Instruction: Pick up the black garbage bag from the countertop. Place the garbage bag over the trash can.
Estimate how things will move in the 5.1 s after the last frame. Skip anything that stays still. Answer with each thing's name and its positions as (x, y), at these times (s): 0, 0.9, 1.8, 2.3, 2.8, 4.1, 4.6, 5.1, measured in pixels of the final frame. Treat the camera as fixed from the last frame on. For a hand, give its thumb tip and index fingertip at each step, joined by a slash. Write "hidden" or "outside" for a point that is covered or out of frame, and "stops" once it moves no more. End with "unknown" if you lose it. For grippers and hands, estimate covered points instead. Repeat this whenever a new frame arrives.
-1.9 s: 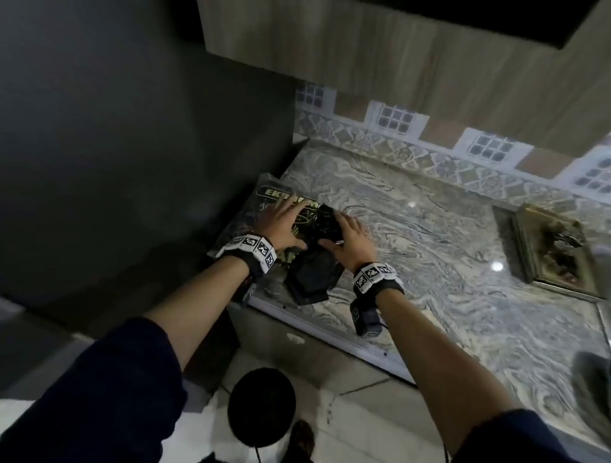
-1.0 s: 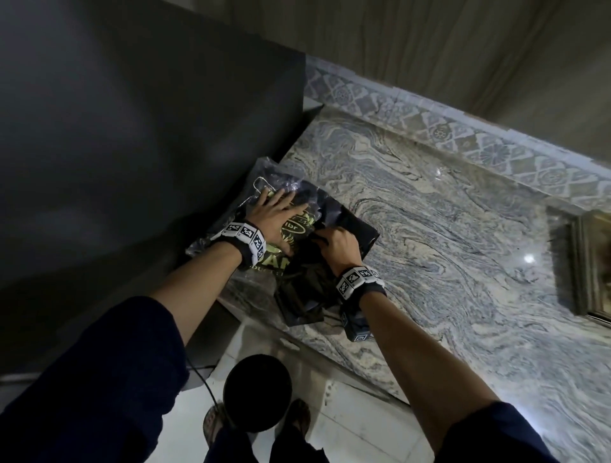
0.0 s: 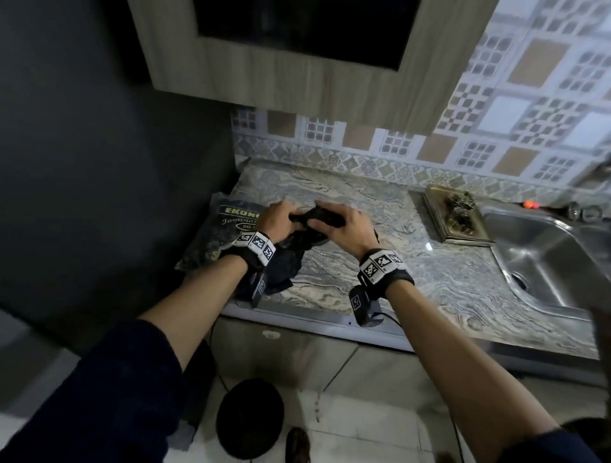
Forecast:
black garbage bag: (298, 243) (282, 290) (147, 336) (113, 456) (147, 426) (234, 380) (241, 386) (251, 400)
left hand: (307, 227)/(301, 221) (273, 257)/(265, 247) (122, 235)/(143, 228) (105, 246)/(60, 235) (129, 285)/(139, 227) (212, 331)/(212, 323) (221, 382)/(223, 375) (233, 399)/(228, 391)
right hand: (312, 220)/(316, 201) (280, 239)/(274, 209) (159, 258)/(170, 226) (145, 267)/(157, 256) (197, 261)/(167, 248) (248, 338)/(250, 318) (259, 376)/(255, 368) (268, 393)/(269, 380)

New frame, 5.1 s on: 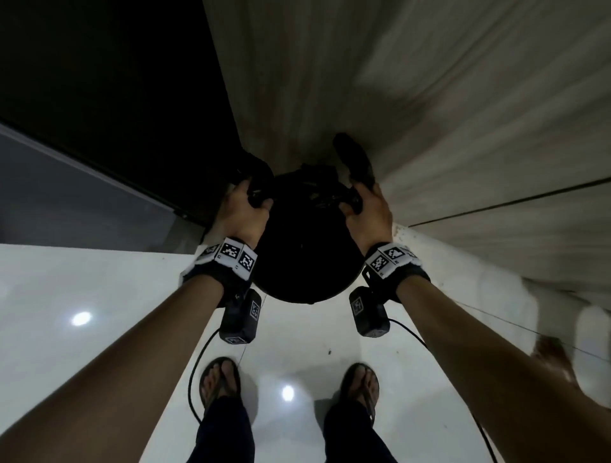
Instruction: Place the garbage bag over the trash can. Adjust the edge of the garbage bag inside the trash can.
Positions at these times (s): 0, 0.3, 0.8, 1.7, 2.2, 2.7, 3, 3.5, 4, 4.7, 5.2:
black garbage bag: (305, 210) (306, 220) (313, 293) (316, 305) (322, 308) (308, 295) (308, 307) (310, 308) (311, 319) (314, 343) (311, 341)
round black trash can: (305, 248) (304, 268) (314, 360) (313, 346) stops
left hand: (271, 200)/(261, 184) (263, 218)/(254, 208) (264, 298)/(259, 282) (297, 275)/(307, 269) (288, 280)/(313, 278) (295, 296)/(288, 261) (272, 310)/(266, 282) (292, 305)/(287, 265) (285, 347)/(250, 293) (276, 399)/(238, 324) (273, 398)/(238, 337)
right hand: (345, 206)/(348, 183) (358, 226)/(353, 203) (362, 301)/(360, 277) (335, 279)/(329, 261) (362, 300)/(356, 292) (331, 282)/(334, 262) (341, 298)/(351, 278) (331, 283)/(324, 258) (355, 327)/(368, 285) (366, 370)/(386, 331) (338, 384)/(360, 360)

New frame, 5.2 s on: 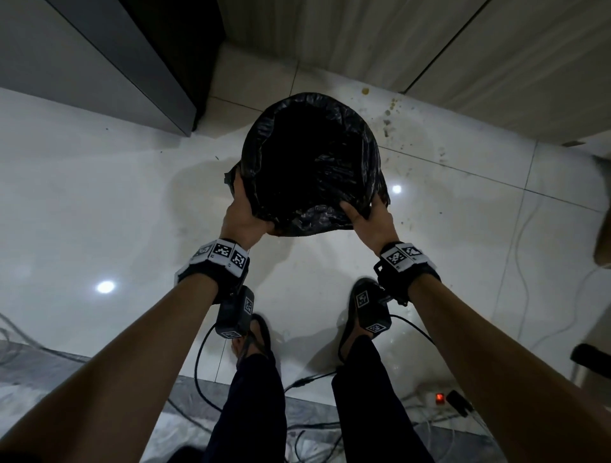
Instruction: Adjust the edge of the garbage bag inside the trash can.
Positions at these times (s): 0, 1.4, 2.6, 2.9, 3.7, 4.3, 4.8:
black garbage bag: (310, 164) (309, 164) (313, 149) (311, 146) (313, 158) (315, 169) (313, 174)
left hand: (280, 219)/(239, 166) (296, 200)/(241, 178) (264, 142)/(250, 130) (276, 96)/(269, 100) (291, 99)/(297, 88) (271, 129)/(269, 129) (267, 175)/(260, 159)
right hand: (341, 202)/(361, 189) (348, 198)/(373, 174) (366, 140)/(377, 128) (349, 108)/(348, 81) (328, 90)/(314, 81) (351, 114)/(344, 92) (370, 146)/(377, 121)

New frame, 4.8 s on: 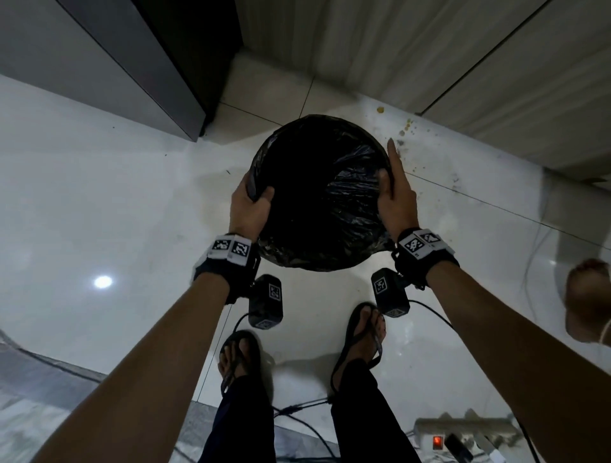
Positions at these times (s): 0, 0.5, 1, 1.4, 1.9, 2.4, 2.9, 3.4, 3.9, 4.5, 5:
black garbage bag: (320, 193) (320, 196) (320, 193) (320, 195) (321, 185) (319, 165) (313, 154) (315, 153) (313, 154) (312, 161) (316, 168)
left hand: (270, 190)/(264, 173) (280, 220)/(253, 198) (307, 235)/(277, 214) (296, 247)/(282, 234) (294, 241)/(294, 226) (290, 175)/(271, 183) (247, 128)/(248, 143) (279, 76)/(281, 123) (285, 79)/(290, 82) (301, 91)/(313, 82) (289, 109)/(292, 105)
right hand: (383, 169)/(392, 143) (368, 210)/(402, 181) (352, 223)/(392, 206) (363, 236)/(399, 215) (353, 230)/(356, 212) (380, 178)/(400, 153) (387, 110)/(379, 113) (352, 95)/(353, 112) (335, 85)/(332, 78) (347, 96)/(325, 81) (363, 116)/(357, 98)

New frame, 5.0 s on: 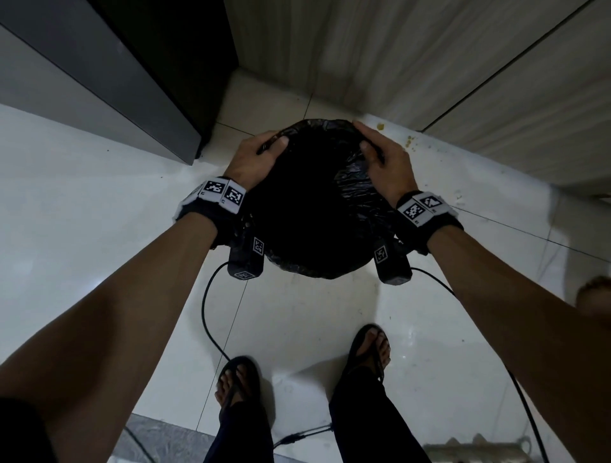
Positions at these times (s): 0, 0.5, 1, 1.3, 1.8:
black garbage bag: (315, 199) (320, 198) (302, 141) (259, 63) (247, 41)
round black trash can: (315, 200) (318, 197) (300, 154) (267, 93) (260, 79)
left hand: (286, 140)/(289, 134) (268, 218)/(239, 187) (253, 186)/(232, 146) (207, 115)/(179, 75) (212, 93)/(167, 58)
right hand: (363, 146)/(356, 126) (383, 213)/(403, 180) (369, 163)/(377, 119) (330, 87)/(335, 42) (305, 58)/(329, 23)

